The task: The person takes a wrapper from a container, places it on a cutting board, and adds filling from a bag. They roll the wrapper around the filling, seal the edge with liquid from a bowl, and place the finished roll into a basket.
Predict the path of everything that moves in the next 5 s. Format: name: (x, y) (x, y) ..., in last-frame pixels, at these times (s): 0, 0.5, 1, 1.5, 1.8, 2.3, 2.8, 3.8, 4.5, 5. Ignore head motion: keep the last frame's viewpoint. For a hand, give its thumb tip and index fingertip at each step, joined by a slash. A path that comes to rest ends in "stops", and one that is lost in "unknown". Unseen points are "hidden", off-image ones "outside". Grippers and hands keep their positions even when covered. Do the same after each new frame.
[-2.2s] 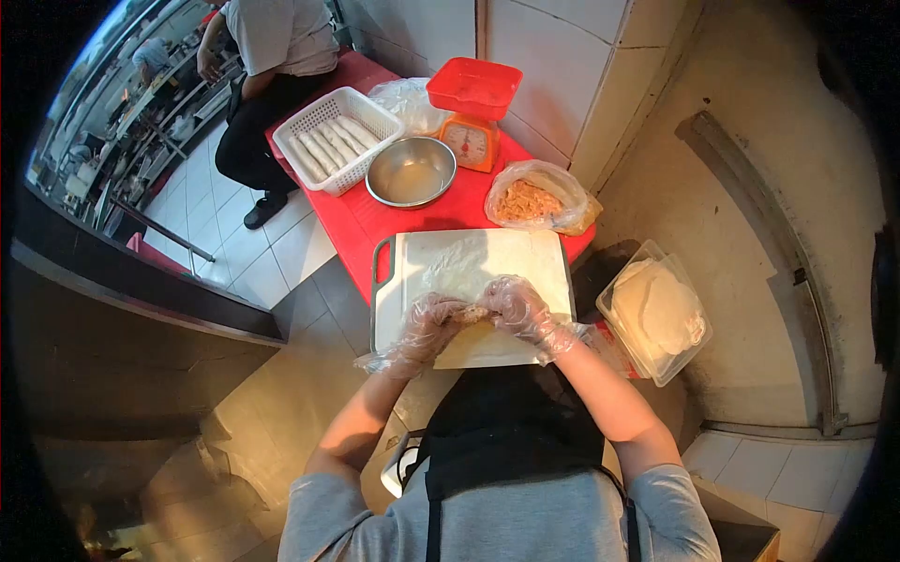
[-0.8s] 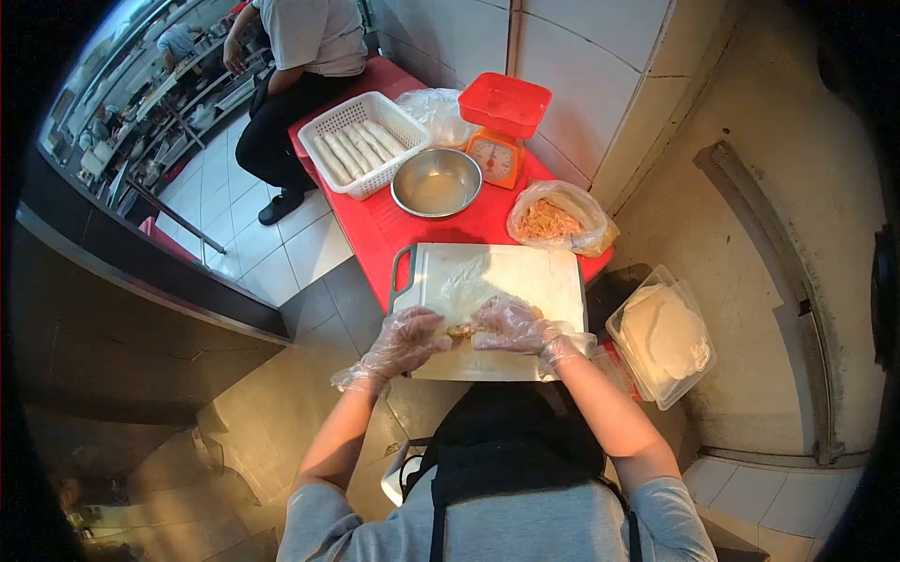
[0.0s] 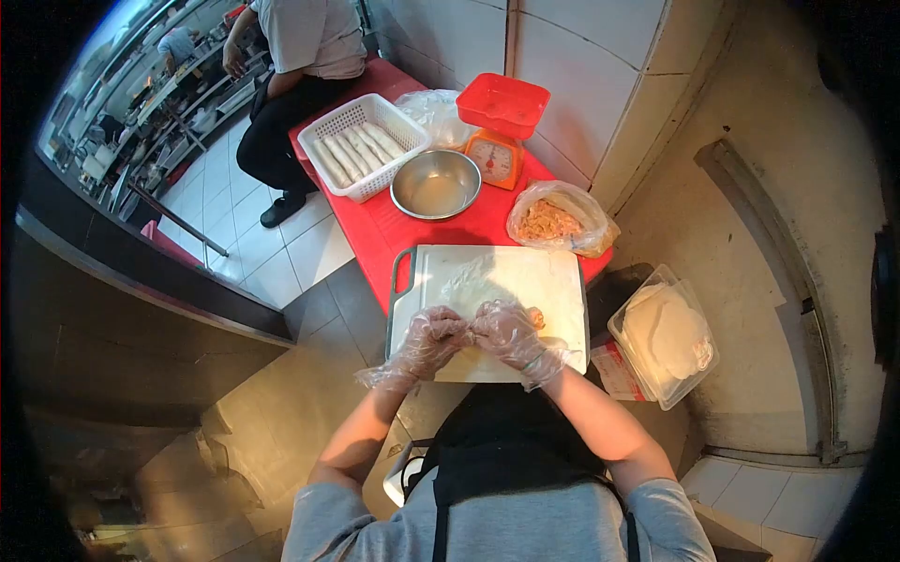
spring roll (wrapper with orange filling): (474, 329) (477, 332) (487, 331) (500, 333) (506, 333) (513, 331) (518, 332) (528, 334) (525, 332) (490, 332)
left hand: (470, 343)/(466, 329) (470, 345)/(468, 329) (477, 346)/(481, 323) (491, 339)/(498, 322) (503, 347)/(505, 328) (508, 345)/(511, 332) (518, 342)/(521, 331) (555, 341)/(555, 330) (514, 339)/(519, 309) (460, 344)/(468, 302)
right hand: (469, 342)/(475, 331) (481, 344)/(483, 329) (509, 341)/(506, 326) (507, 339)/(505, 319) (525, 336)/(518, 322) (525, 342)/(526, 323) (543, 337)/(541, 320) (562, 346)/(560, 322) (564, 350)/(566, 310) (484, 347)/(483, 321)

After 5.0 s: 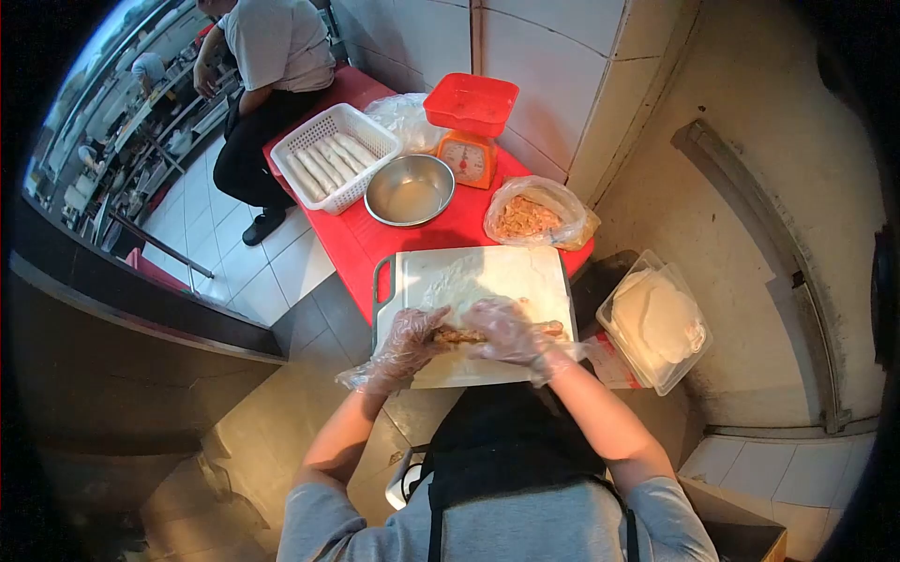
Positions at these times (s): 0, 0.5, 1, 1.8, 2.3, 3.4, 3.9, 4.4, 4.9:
spring roll (wrapper with orange filling): (475, 334) (480, 334) (480, 334) (492, 333) (507, 333) (508, 332) (487, 334) (488, 334) (483, 317)
left hand: (446, 349)/(450, 306) (429, 353)/(428, 333) (445, 350)/(445, 331) (470, 339)/(465, 321) (505, 344)/(501, 322) (527, 340)/(534, 319) (439, 346)/(438, 323) (471, 375)/(473, 353) (511, 390)/(525, 376)
right hand: (471, 350)/(467, 324) (446, 346)/(448, 331) (511, 323)/(513, 319) (529, 349)/(524, 323) (533, 348)/(528, 327) (567, 337)/(565, 322) (564, 348)/(558, 332) (512, 364)/(510, 352) (509, 306)/(509, 299)

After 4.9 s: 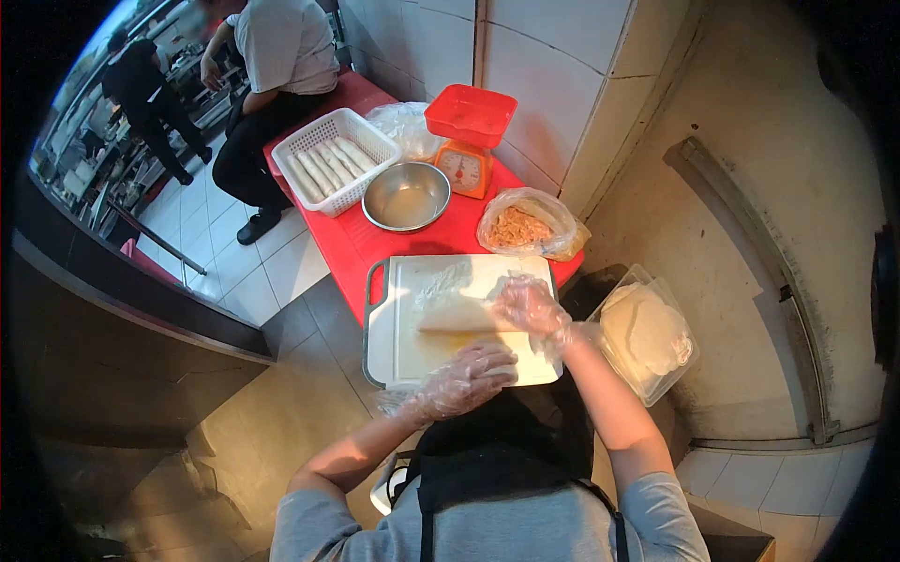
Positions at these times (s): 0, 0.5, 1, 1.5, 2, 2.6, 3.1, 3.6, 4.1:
spring roll (wrapper with orange filling): (472, 322) (483, 313) (477, 321) (473, 328) (478, 327) (491, 331) (479, 331) (485, 331) (477, 328)
left hand: (499, 395)/(513, 380) (468, 336)/(478, 307) (463, 338)/(472, 304) (500, 340)/(502, 328) (475, 341)/(476, 325) (502, 341)/(503, 328) (465, 340)/(457, 332) (449, 337)/(442, 330) (450, 337)/(444, 331)
right hand: (499, 312)/(499, 306) (494, 317)/(504, 318) (488, 338)/(486, 318) (518, 339)/(510, 321) (486, 334)/(489, 326) (520, 337)/(523, 331) (497, 337)/(502, 333) (520, 337)/(525, 329) (497, 337)/(501, 327)

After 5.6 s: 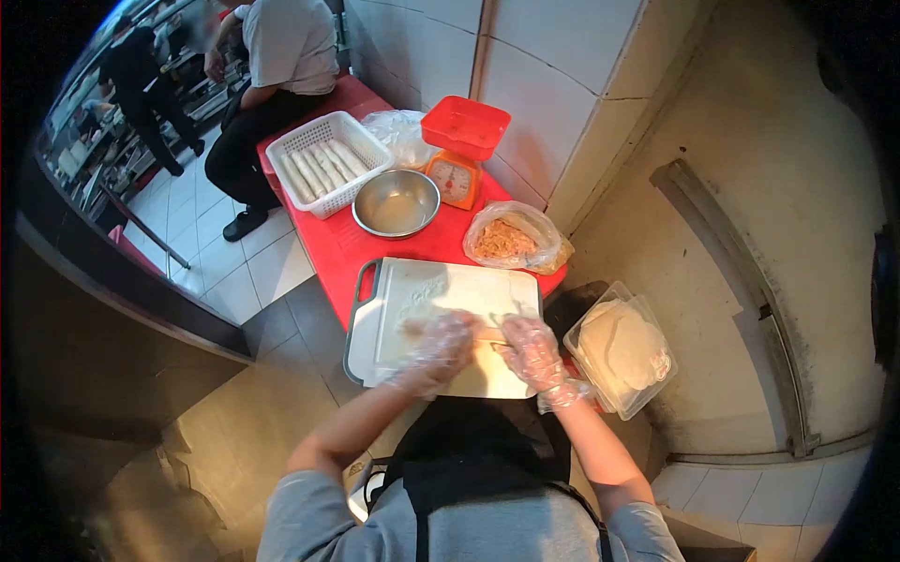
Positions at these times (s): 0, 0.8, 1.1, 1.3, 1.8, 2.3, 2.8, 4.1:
spring roll (wrapper with orange filling): (474, 333) (453, 330) (453, 330) (453, 330) (453, 330) (453, 330) (471, 320) (465, 307)
left hand: (472, 345)/(474, 333) (398, 323)/(391, 290) (368, 311)/(361, 277) (365, 325)/(360, 293) (362, 332)/(361, 302) (373, 330)/(369, 297) (454, 336)/(460, 308) (448, 330)/(461, 307)
right hand: (506, 344)/(507, 327) (397, 285)/(403, 256) (356, 227)/(375, 224) (396, 220)/(391, 210) (408, 343)/(403, 304) (548, 329)/(547, 295) (472, 332)/(473, 308) (477, 314)/(475, 305)

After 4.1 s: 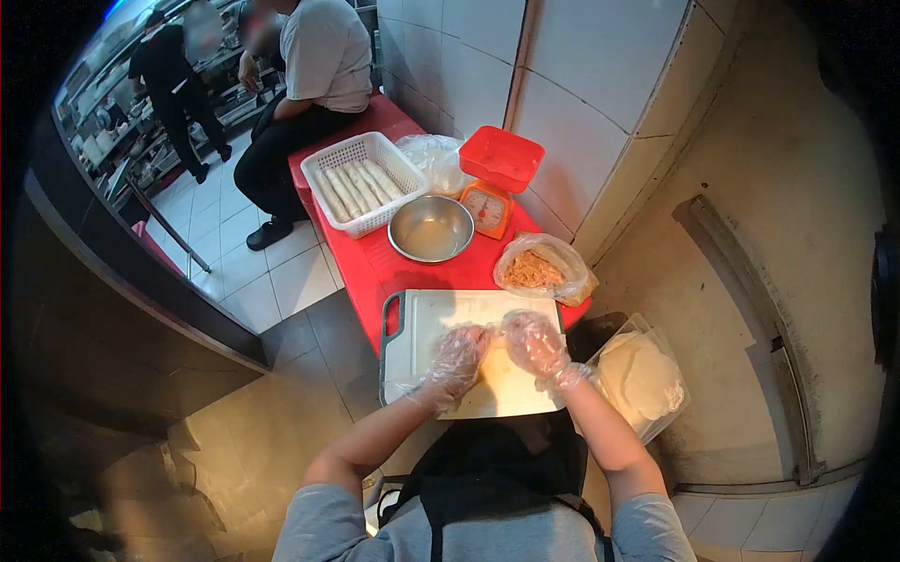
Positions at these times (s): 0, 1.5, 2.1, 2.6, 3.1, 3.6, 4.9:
spring roll (wrapper with orange filling): (495, 334) (497, 325) (499, 307) (501, 299) (491, 325) (470, 332) (565, 331)
left hand: (477, 355)/(490, 334) (496, 338)/(498, 317) (491, 324)/(496, 304) (489, 315)/(497, 289) (461, 312)/(467, 284) (413, 341)/(415, 325) (561, 337)/(574, 317)
right hand: (505, 342)/(505, 333) (509, 330)/(504, 322) (507, 315)/(503, 309) (516, 304)/(514, 292) (524, 342)/(522, 308) (464, 359)/(448, 315) (569, 352)/(584, 338)

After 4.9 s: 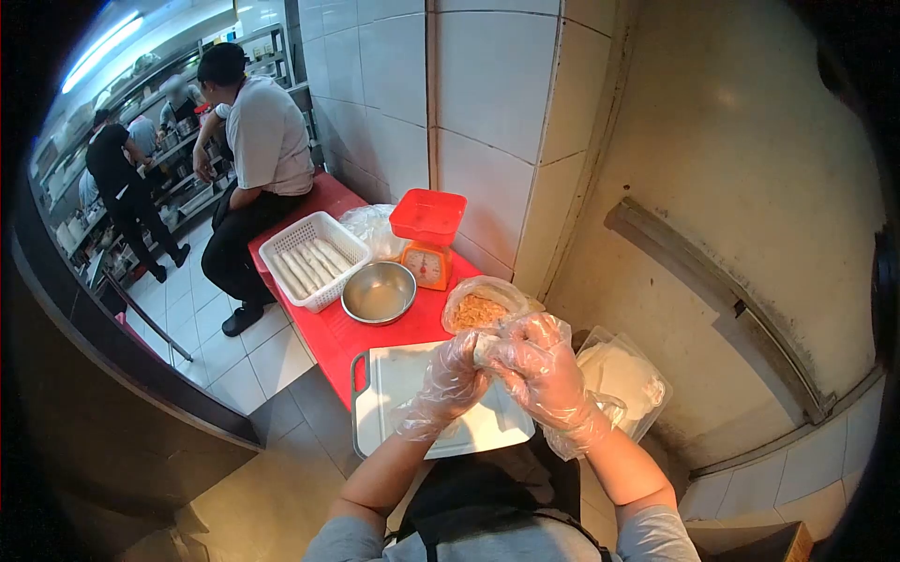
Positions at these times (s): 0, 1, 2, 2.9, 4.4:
left hand: (493, 360)/(497, 339) (499, 375)/(501, 343) (500, 375)/(499, 353) (498, 372)/(503, 333) (519, 362)/(511, 317)
right hand: (492, 368)/(497, 353) (492, 369)/(495, 349) (501, 366)/(495, 351) (511, 376)/(518, 362) (522, 376)/(523, 327)

